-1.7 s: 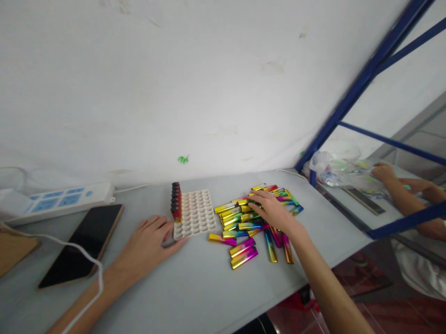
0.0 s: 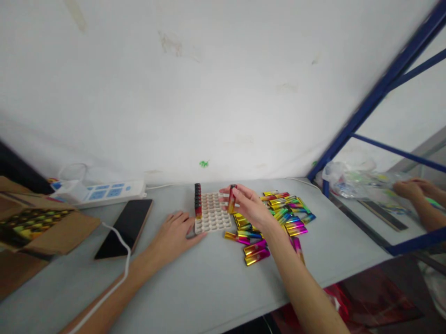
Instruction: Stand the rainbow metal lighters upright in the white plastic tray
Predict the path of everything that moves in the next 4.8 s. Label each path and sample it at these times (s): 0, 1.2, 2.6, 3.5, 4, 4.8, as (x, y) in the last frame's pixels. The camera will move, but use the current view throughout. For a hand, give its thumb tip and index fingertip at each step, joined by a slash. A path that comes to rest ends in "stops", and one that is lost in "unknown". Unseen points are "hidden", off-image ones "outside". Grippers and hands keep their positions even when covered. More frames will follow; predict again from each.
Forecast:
red and gold lighter: (231, 199) (215, 204) (199, 211) stops
red and gold lighter: hidden hidden (266, 197) (251, 186) (225, 208) (227, 204)
right hand: (233, 191)/(226, 192) (208, 202)/(207, 210) (263, 197)/(261, 199) (247, 184)/(244, 183) (226, 192)/(218, 207) (217, 199)/(220, 213)

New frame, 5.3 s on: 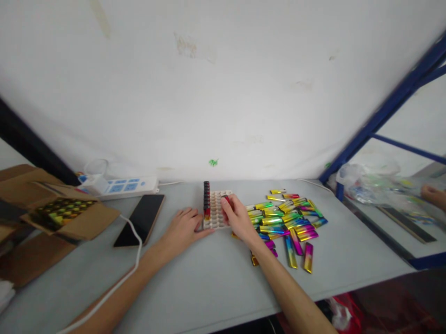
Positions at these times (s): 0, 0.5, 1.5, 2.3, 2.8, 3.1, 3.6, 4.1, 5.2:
red and gold lighter: (227, 202) (212, 212) (207, 210) (207, 210) (207, 210) (207, 210) (207, 210) (207, 210) hidden
red and gold lighter: hidden hidden (294, 193) (291, 191) (268, 185) (223, 199) (227, 206) hidden (207, 216)
right hand: (220, 198)/(221, 208) (210, 210)/(218, 220) (217, 221)/(217, 218) (287, 195)/(288, 193) (266, 184)/(268, 184) (225, 190)/(221, 200) (219, 205)/(223, 217) unknown

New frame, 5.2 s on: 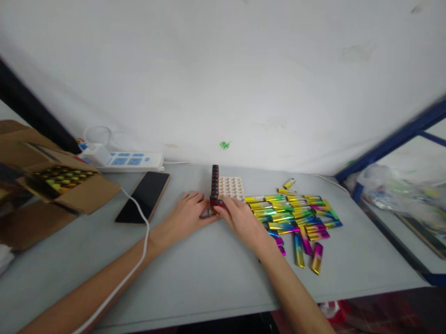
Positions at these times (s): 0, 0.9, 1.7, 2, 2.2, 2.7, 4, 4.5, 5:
white plastic tray: (229, 191) (229, 191) (229, 191) (229, 191) (229, 191) (229, 191) (226, 199) stops
silver and gold lighter: (286, 192) (286, 192) (250, 194) (256, 186) (246, 197) (244, 185) (234, 194) (244, 181) (243, 188)
right hand: (214, 209)/(216, 209) (211, 211)/(215, 208) (259, 196)/(258, 194) (260, 181)/(261, 183) (253, 178)/(254, 182) (240, 187)/(243, 190) (230, 200)/(231, 200) (237, 182)/(241, 195) (236, 184)/(240, 199)

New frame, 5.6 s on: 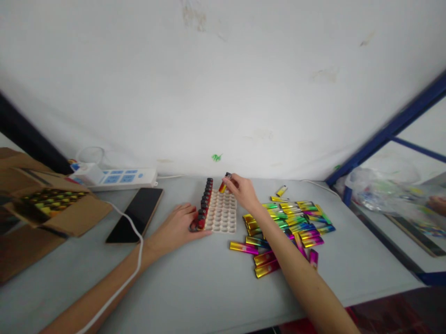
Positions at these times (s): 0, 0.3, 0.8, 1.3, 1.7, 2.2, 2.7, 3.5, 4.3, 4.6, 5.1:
silver and gold lighter: (225, 183) (217, 188) stops
silver and gold lighter: hidden hidden hidden hidden hidden hidden hidden (276, 196) (241, 196) (238, 198) (228, 197)
right hand: (222, 178)/(230, 189) (214, 187)/(220, 191) (215, 182)/(219, 187) (231, 198)/(230, 189) (272, 211)/(268, 210) (285, 225)/(281, 221) (295, 206)/(291, 205) (279, 194)/(280, 193) (234, 195)/(241, 206) (230, 196)/(239, 209) (222, 190)/(229, 200)

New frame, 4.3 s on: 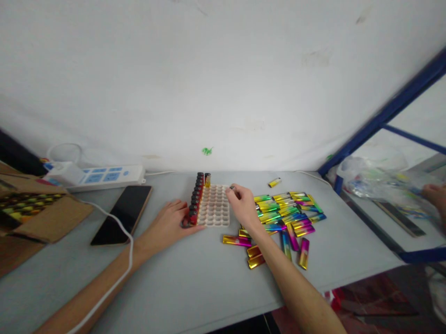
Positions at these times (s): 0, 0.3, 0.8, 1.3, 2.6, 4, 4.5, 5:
silver and gold lighter: (233, 190) (230, 193) (218, 193) (208, 184) stops
silver and gold lighter: (275, 183) (275, 183) (275, 183) (275, 183) (257, 175) (212, 188) (207, 186) (207, 188)
right hand: (226, 189)/(233, 201) (222, 191)/(231, 203) (214, 185)/(222, 195) (204, 183)/(210, 185) (252, 167)/(250, 166) (211, 183)/(217, 192) (205, 185)/(210, 189) (217, 194)/(217, 187)

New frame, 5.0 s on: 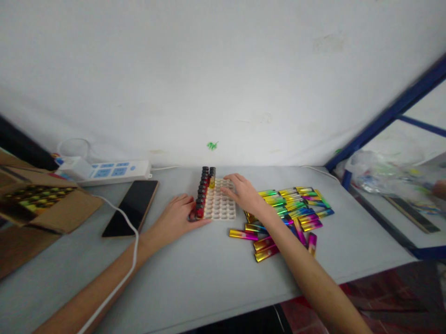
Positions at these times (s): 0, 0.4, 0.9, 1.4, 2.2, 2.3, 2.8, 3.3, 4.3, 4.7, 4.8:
silver and gold lighter: hidden hidden hidden hidden hidden hidden hidden (278, 186) (224, 187) (233, 181) (234, 183)
right hand: (222, 189)/(222, 181) (221, 197)/(220, 191) (222, 197)/(222, 196) (221, 197)/(222, 196) (221, 197)/(221, 197) (220, 197)/(220, 197) (287, 179)/(285, 180) (284, 190)/(283, 189) (228, 178)/(214, 179) (227, 178)/(226, 193) (226, 179)/(232, 198)

